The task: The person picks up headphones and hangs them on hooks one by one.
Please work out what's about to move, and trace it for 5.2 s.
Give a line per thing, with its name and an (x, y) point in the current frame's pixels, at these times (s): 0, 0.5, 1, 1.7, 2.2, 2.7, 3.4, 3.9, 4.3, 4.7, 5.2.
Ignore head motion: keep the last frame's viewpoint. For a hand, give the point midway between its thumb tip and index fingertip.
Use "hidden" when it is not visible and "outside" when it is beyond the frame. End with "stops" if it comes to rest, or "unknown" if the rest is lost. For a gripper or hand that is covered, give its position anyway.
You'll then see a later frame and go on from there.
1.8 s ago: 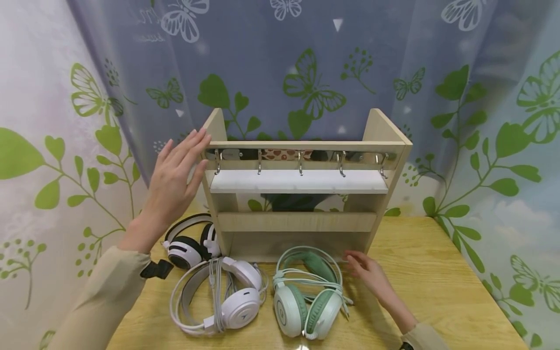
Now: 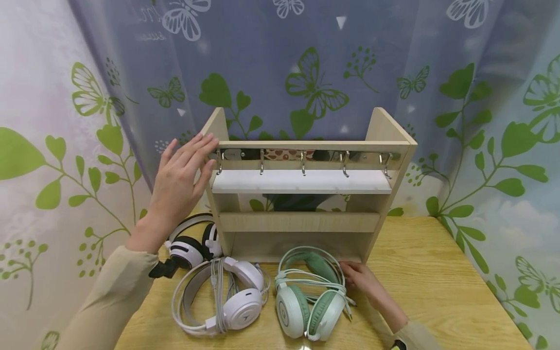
mint green headphones: (311, 295) (311, 296) (312, 298) (311, 299) (313, 297) (317, 293) (323, 288) (327, 286) (329, 286) (334, 285) (339, 282)
right hand: (337, 261) (335, 262) (333, 257) (333, 256) (335, 252) (340, 248) (348, 244) (352, 243) (354, 243) (359, 243) (363, 242)

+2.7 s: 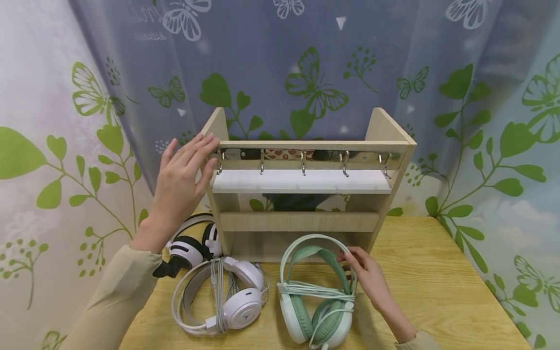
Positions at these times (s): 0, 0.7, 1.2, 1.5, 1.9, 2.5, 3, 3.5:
mint green headphones: (317, 293) (323, 287) (327, 285) (329, 286) (334, 284) (339, 281) (346, 279) (353, 275)
right hand: (340, 248) (347, 244) (352, 243) (354, 243) (358, 242) (363, 242) (371, 240) (379, 237)

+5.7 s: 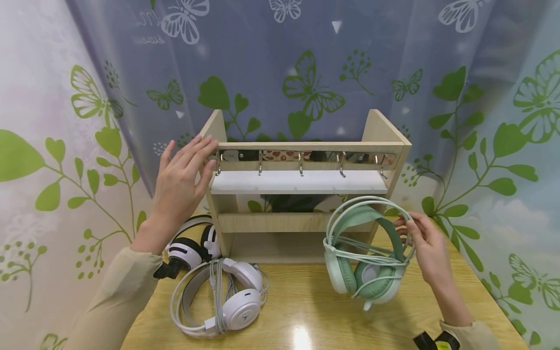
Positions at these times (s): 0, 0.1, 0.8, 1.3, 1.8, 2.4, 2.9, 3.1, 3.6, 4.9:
mint green headphones: (367, 253) (368, 252) (374, 246) (378, 243) (381, 239) (380, 233) (380, 232) (379, 232) (378, 231) (376, 225)
right hand: (395, 216) (396, 214) (406, 208) (412, 205) (414, 199) (411, 194) (410, 191) stops

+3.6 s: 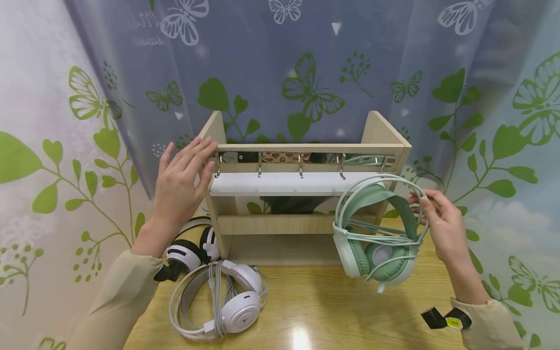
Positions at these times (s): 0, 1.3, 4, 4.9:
right hand: (407, 194) (406, 192) (412, 196) (424, 197)

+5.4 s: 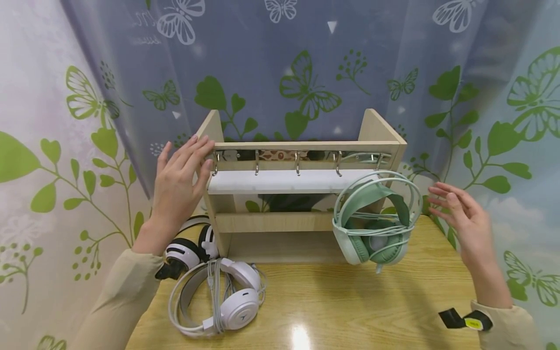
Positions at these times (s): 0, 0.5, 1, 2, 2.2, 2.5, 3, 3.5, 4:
right hand: (432, 189) (434, 181) (424, 166) (380, 156) (375, 156) stops

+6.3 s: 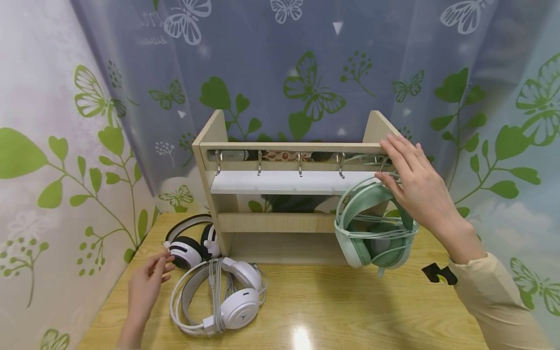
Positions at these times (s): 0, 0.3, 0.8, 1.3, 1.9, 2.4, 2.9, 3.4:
left hand: (174, 250) (173, 262) (176, 282) (183, 290) stops

